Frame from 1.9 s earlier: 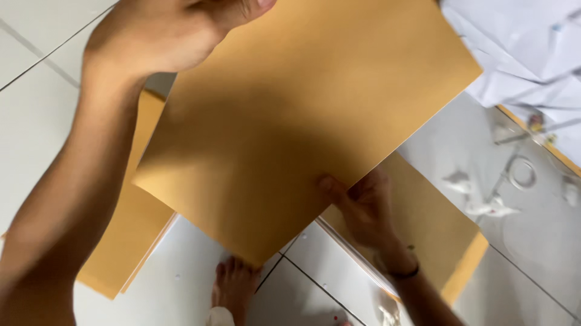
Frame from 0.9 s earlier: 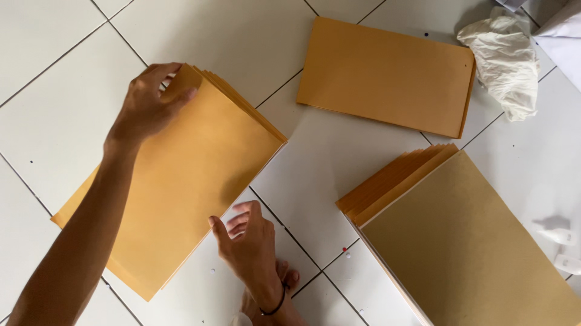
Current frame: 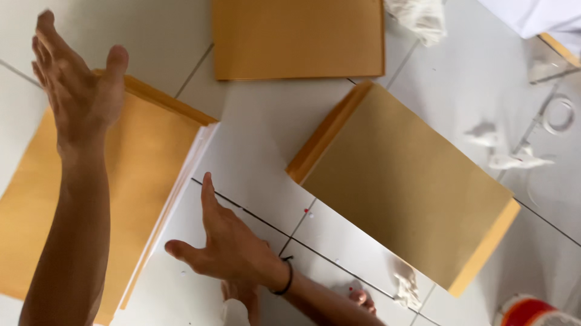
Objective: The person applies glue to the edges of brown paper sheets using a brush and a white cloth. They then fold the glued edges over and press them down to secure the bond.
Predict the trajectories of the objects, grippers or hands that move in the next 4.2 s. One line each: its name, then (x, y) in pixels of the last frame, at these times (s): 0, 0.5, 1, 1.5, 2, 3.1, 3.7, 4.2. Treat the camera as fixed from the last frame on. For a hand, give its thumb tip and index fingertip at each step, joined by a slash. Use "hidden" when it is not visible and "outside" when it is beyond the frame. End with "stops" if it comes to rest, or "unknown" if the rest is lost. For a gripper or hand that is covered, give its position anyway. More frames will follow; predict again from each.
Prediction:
small white cloth: (406, 290) (406, 290) (406, 290) (406, 290) (406, 290) (393, 305) (417, 305) (411, 307)
left hand: (128, 57)/(68, 20) (475, 219)/(461, 199) (513, 216)/(507, 197) (512, 211)/(508, 195) (514, 211)/(509, 195) (528, 186)/(490, 188) (523, 191)/(506, 191) (524, 199)/(505, 197)
right hand: (174, 251)/(215, 178) outside/(472, 314) (451, 295)/(475, 296) (445, 287)/(466, 292) (450, 293)/(472, 294) (394, 308)/(390, 300) (422, 305)/(418, 324) (416, 306)/(410, 312)

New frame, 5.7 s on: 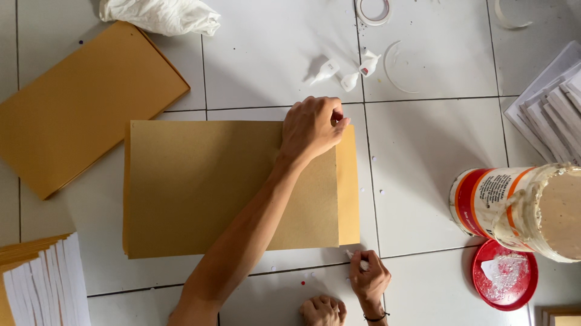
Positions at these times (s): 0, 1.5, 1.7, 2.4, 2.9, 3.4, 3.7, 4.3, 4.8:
small white cloth: (360, 262) (404, 187) (352, 152) (320, 145) (318, 148) (361, 157) (360, 192) (361, 221) (356, 227)
left hand: (344, 124)/(337, 128) (344, 125)/(342, 129) (346, 128)/(346, 128) (338, 118)/(342, 113) (344, 93)/(335, 105) (345, 116)/(343, 117) (344, 123)/(347, 124) (343, 121)/(343, 119) (343, 119)/(340, 120)
right hand: (361, 258)/(360, 268) (382, 185)/(389, 193) (347, 151)/(349, 152) (328, 144)/(331, 144) (326, 151)/(333, 152) (360, 169)/(358, 161) (371, 197)/(356, 180) (364, 216)/(360, 209) (376, 223)/(368, 206)

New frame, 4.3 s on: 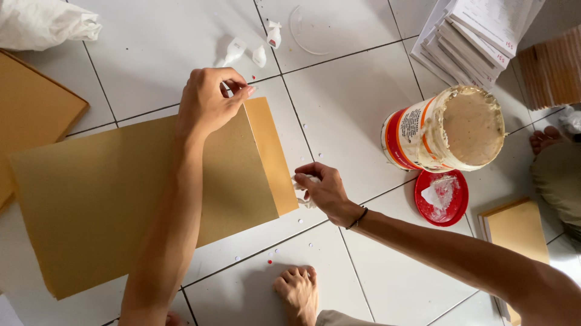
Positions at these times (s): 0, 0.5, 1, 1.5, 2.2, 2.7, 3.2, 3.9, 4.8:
dark-handled paintbrush: hidden (466, 177) (459, 179) (469, 177) (343, 144) (315, 141) (320, 129) (333, 161) (322, 149)
left hand: (247, 96)/(247, 94) (246, 94)/(245, 96) (245, 88)/(242, 95) (239, 90)/(237, 98) (240, 82)/(228, 111) (242, 82)/(232, 111) (241, 83)/(222, 111) (242, 82)/(230, 111) (241, 78)/(230, 109)
right hand: (298, 183)/(296, 178) (313, 186)/(303, 173) (434, 195)/(440, 188) (467, 175)/(474, 187) (365, 142)/(355, 143) (329, 155)/(325, 164) (331, 161)/(328, 170) (349, 183)/(346, 190) (343, 169)/(339, 176)

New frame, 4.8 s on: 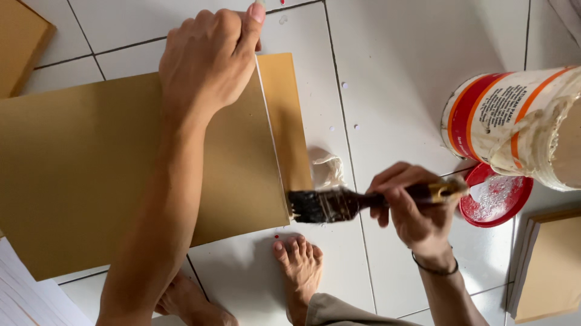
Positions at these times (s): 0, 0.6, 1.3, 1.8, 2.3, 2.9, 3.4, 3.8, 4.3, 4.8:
dark-handled paintbrush: (370, 200) (364, 72) (376, 102) (362, 42) (381, 103) (319, 86) (370, 63) (379, 70) (353, 47) (351, 113)
left hand: (255, 14)/(238, 63) outside/(252, 43) outside/(250, 26) outside/(253, 22) outside/(254, 10) outside/(250, 5) outside/(250, 5) outside/(253, 5) outside outside/(237, 6)
right hand: (389, 194)/(380, 200) (396, 66)/(379, 74) (393, 88)/(382, 96) (387, 33)/(370, 40) (396, 87)/(383, 99) (314, 89)/(312, 88) (350, 66)/(349, 67) (383, 45)/(372, 60) (379, 6)/(358, 38) (382, 102)/(364, 110)

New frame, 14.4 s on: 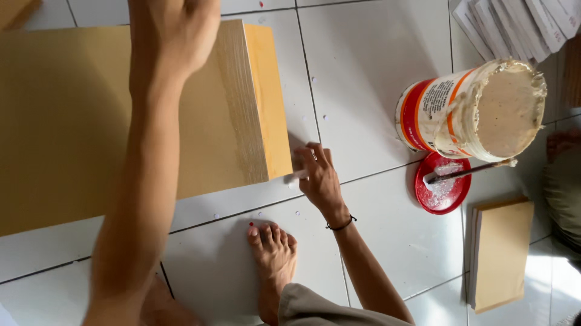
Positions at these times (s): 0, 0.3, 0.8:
small white cloth: (298, 173) (335, 180) (311, 184)
right hand: (303, 180)/(301, 160) (326, 185)/(312, 173) (285, 169)/(280, 162)

